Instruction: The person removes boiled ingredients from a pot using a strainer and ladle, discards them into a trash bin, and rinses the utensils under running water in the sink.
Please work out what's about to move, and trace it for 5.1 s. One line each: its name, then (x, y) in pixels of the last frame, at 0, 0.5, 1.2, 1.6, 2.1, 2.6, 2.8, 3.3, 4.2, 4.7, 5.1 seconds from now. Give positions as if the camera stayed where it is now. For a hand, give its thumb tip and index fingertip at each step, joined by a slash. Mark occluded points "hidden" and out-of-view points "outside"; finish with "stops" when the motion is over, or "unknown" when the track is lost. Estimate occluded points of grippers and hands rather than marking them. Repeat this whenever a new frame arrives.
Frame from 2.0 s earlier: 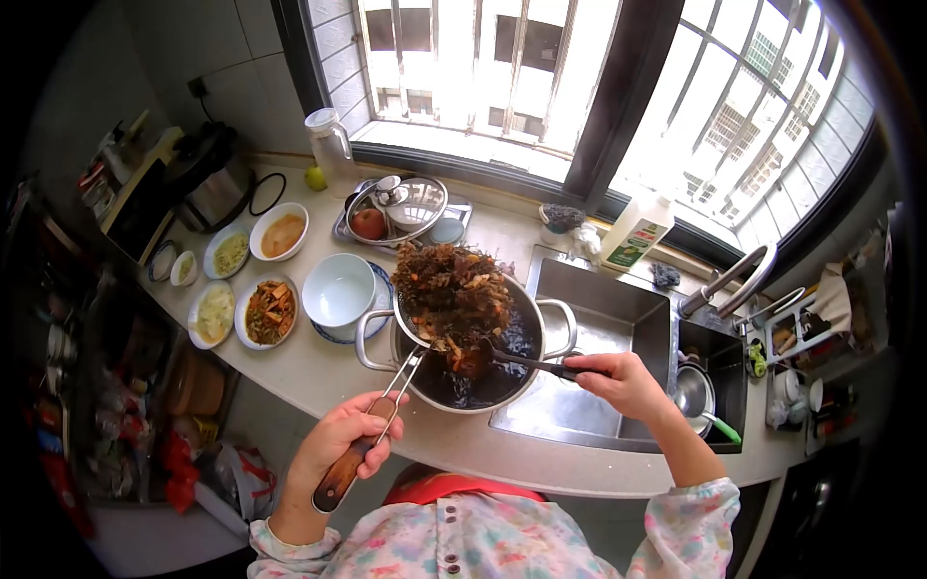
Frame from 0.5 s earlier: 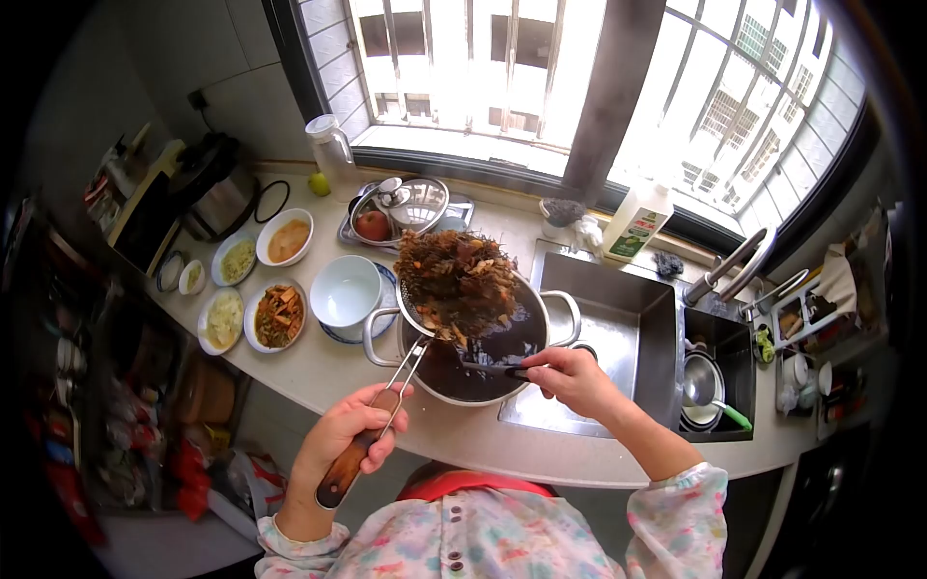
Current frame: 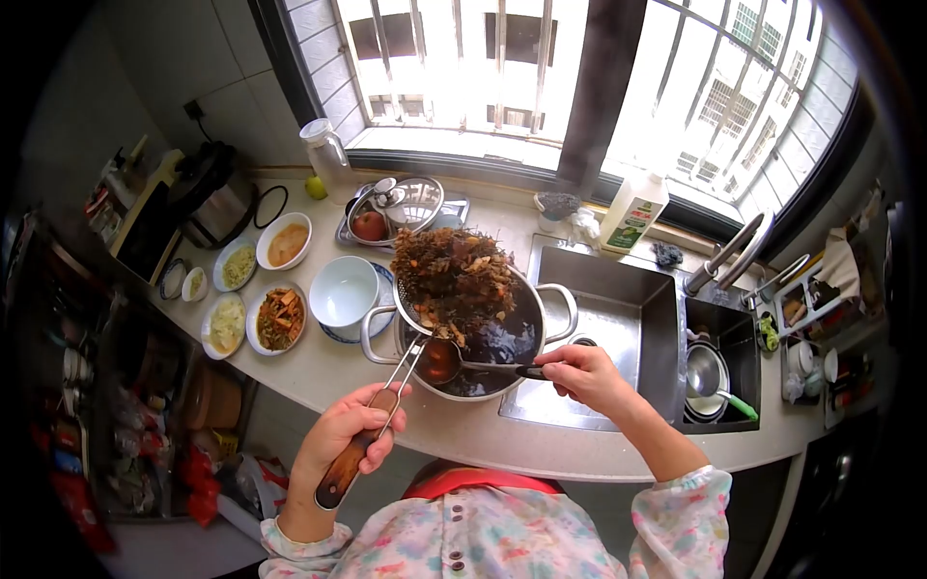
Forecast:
wire mesh strainer with wooden handle: (435, 316) (441, 312) (443, 318) (450, 327) (453, 327) (432, 314) (421, 315) (397, 320) (401, 324) (397, 309) (396, 307)
steel ladle with black handle: (475, 366) (481, 373) (523, 379) (540, 313) (526, 324) (518, 359) (504, 359) (484, 371) (434, 397) (471, 379) (475, 365)
clump of boiled brown herbs: (452, 281) (459, 280) (458, 292) (460, 302) (468, 291) (450, 278) (445, 282) (422, 289) (417, 288) (416, 282) (415, 279)
left hand: (379, 414)/(404, 390) (384, 412)/(408, 390) (389, 410)/(411, 392) (402, 415)/(423, 399) (407, 412)/(429, 396) (369, 402)/(396, 381) (356, 404)/(386, 384) (334, 397)/(365, 383) (346, 390)/(372, 381) (335, 383)/(366, 373) (333, 385)/(363, 375)
right hand: (545, 369)/(537, 367) (553, 398)/(546, 384) (611, 388)/(600, 384) (636, 378)/(632, 354) (622, 417)/(619, 395) (580, 433)/(572, 416) (550, 429)/(536, 411) (427, 400)/(431, 398) (446, 304)/(444, 294) (480, 398)/(490, 400) (493, 353)/(491, 337)

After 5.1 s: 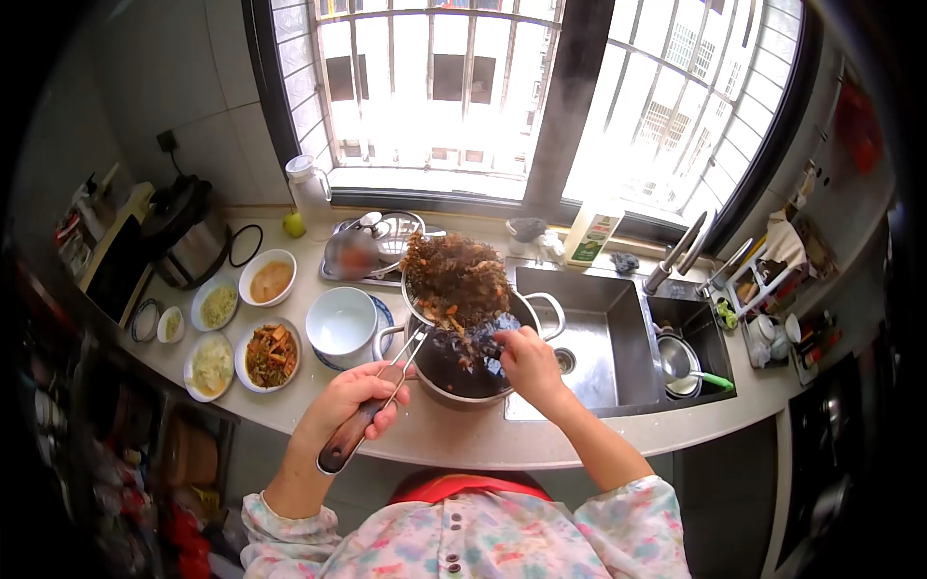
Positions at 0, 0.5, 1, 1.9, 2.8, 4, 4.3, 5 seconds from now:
wire mesh strainer with wooden handle: (439, 307) (439, 312) (455, 320) (461, 329) (451, 326) (454, 329) (460, 331) (463, 350)
steel ladle with black handle: (495, 362) (504, 327) (508, 330) (539, 325) (529, 331) (534, 315) (540, 326) (554, 297)
clump of boiled brown herbs: (455, 281) (456, 284) (469, 288) (465, 297) (457, 298) (463, 298) (468, 302) (470, 318)
left hand: (387, 387)/(409, 376) (385, 408)/(411, 388) (414, 423)/(432, 401) (451, 430)/(457, 407) (437, 418)/(443, 394) (441, 429)/(448, 407) (445, 435)/(454, 412) (449, 451)/(457, 427)
right hand: (507, 349)/(503, 336) (506, 315)/(508, 308) (521, 336)/(508, 325) (548, 317)/(538, 317) (575, 288)/(567, 290) (587, 319)/(580, 308) (593, 340)/(588, 329) (617, 292)/(610, 286)

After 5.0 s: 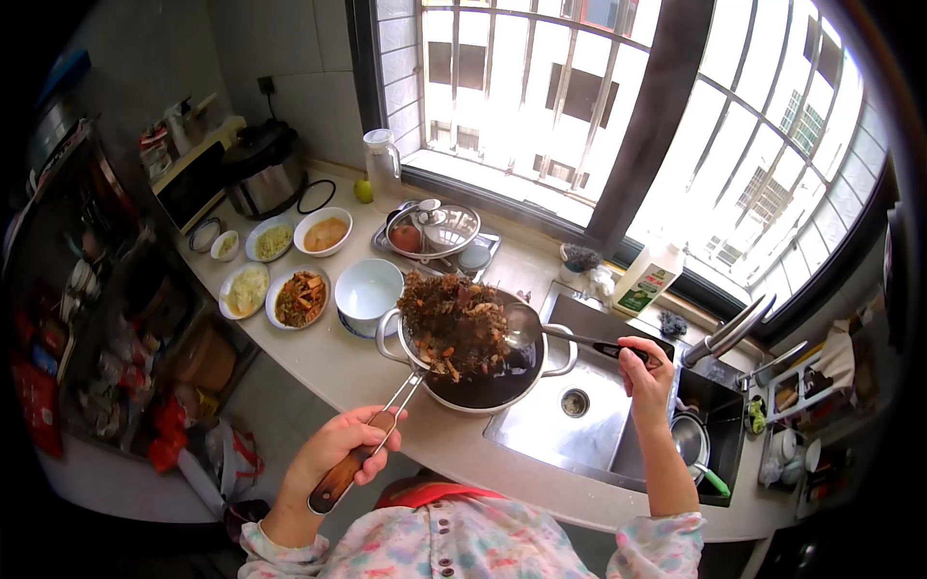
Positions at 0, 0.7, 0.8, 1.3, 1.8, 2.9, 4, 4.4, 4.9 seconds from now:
wire mesh strainer with wooden handle: (435, 350) (449, 356) (449, 355) (447, 353) (447, 352) (448, 353) (452, 357) (459, 361) (460, 361)
steel ladle with black handle: (553, 333) (521, 351) (528, 343) (536, 328) (517, 335) (508, 350) (520, 402) (532, 402) (513, 372)
clump of boiled brown herbs: (453, 323) (468, 333) (469, 335) (467, 331) (467, 332) (468, 330) (470, 337) (478, 338) (480, 335)
left hand: (377, 434)/(402, 418) (405, 430)/(424, 417) (405, 430)/(423, 417) (400, 431)/(421, 417) (401, 429)/(422, 415) (404, 429)/(425, 417) (417, 435)/(431, 422) stops
right hand: (625, 351)/(621, 342) (570, 431)/(553, 433) (575, 429)/(564, 430) (585, 422)/(590, 410) (577, 429)/(577, 417) (571, 446)/(568, 438) (578, 491)/(574, 483) (584, 493)/(581, 485) (561, 464)/(557, 455)

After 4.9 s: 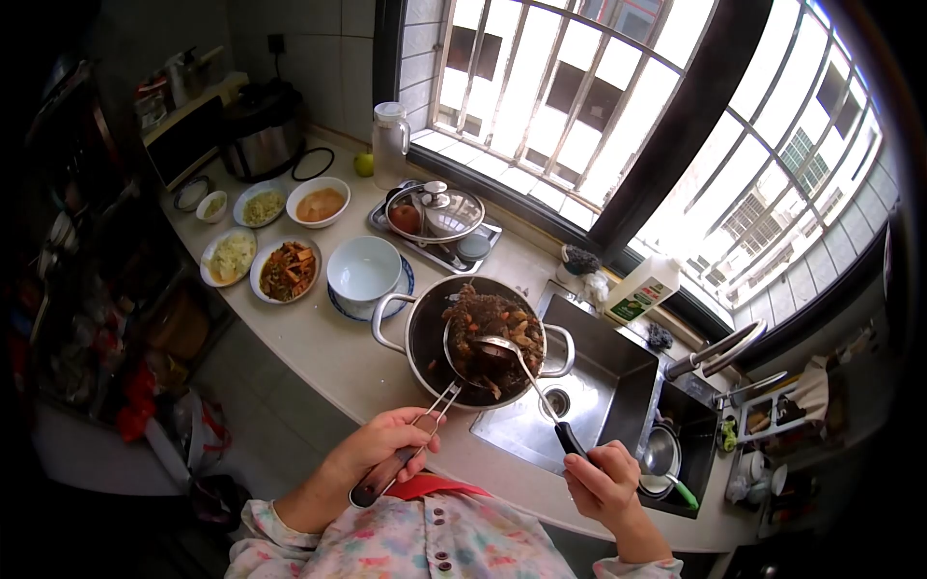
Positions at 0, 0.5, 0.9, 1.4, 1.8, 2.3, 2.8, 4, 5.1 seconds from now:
wire mesh strainer with wooden handle: (471, 359) (472, 353) (468, 351) (467, 348) (472, 346) (472, 341) (472, 338) (470, 325) (478, 354)
steel ladle with black handle: (527, 375) (532, 369) (532, 380) (530, 380) (514, 366) (526, 366) (517, 375) (565, 383) (544, 363)
clump of boiled brown herbs: (494, 333) (494, 329) (487, 328) (486, 324) (493, 322) (492, 316) (493, 317) (489, 300) (491, 315)
left hand: (426, 435)/(440, 423) (427, 428)/(441, 416) (427, 424)/(440, 413) (426, 419)/(439, 408) (428, 417)/(442, 406) (427, 413)/(441, 403) (430, 413)/(445, 403) (421, 410)/(438, 397) (456, 444)/(468, 420)
right hand: (567, 470)/(569, 463) (574, 467)/(574, 459) (579, 477)/(582, 468) (579, 473)/(582, 464) (551, 456)/(551, 446) (566, 465)/(572, 453) (555, 475)/(556, 463) (596, 489)/(604, 482) (616, 384)/(616, 376)

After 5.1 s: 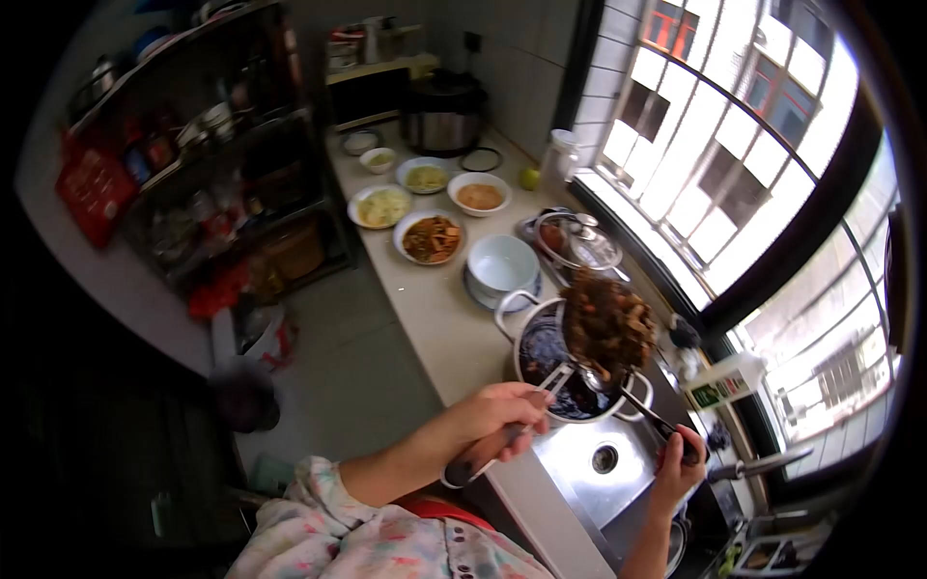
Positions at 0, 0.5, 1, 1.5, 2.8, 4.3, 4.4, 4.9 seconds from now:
wire mesh strainer with wooden handle: (588, 347) (321, 339) (179, 382) (213, 391) (204, 390) (205, 393) (206, 384) (227, 389)
steel ladle with black handle: (626, 394) (483, 362) (215, 350) (215, 367) (203, 374) (209, 397) (210, 404) (217, 414)
clump of boiled brown herbs: (607, 326) (399, 310) (198, 383) (237, 392) stops
left hand: (538, 415)/(553, 404) (287, 428)/(321, 411) (189, 422)/(191, 416) (230, 420)/(222, 415) (218, 416)/(217, 416) (211, 413)/(218, 413) (207, 406)/(218, 408) (230, 406)/(233, 411)
right hand: (675, 436)/(678, 429) (533, 364)/(531, 360) (232, 357)/(231, 354) (227, 374)/(223, 369) (218, 375)/(219, 373) (222, 390)/(223, 390) (225, 399)/(225, 398) (286, 404)/(288, 405)

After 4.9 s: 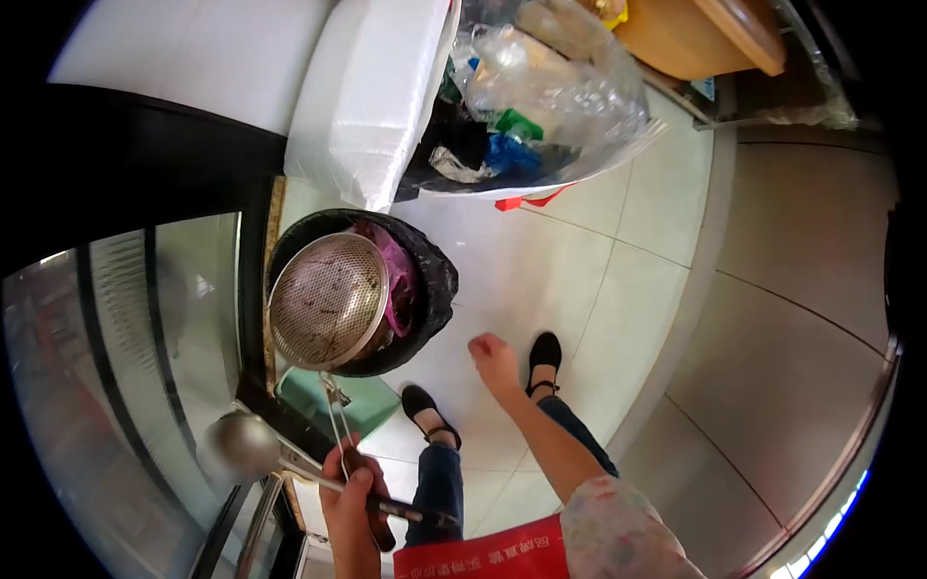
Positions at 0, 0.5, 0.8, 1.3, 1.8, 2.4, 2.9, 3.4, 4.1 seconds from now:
wire mesh strainer with wooden handle: (329, 304) (278, 336) (236, 353) (195, 376) (110, 443) hidden hidden hidden outside
steel ladle with black handle: (297, 468) (285, 465) (253, 515) (229, 551) outside hidden hidden hidden hidden
pink plastic bag: (395, 275) (395, 275) (395, 275) (366, 264) (330, 322) hidden hidden hidden hidden
left hand: (367, 470)/(354, 441) (346, 468)/(330, 449) (320, 519)/(298, 482) (291, 556)/(289, 535) outside unknown
right hand: (472, 345)/(473, 342) (455, 310)/(456, 307) (444, 337)/(449, 331) (352, 326)/(350, 317) (323, 450)/(339, 442) unknown

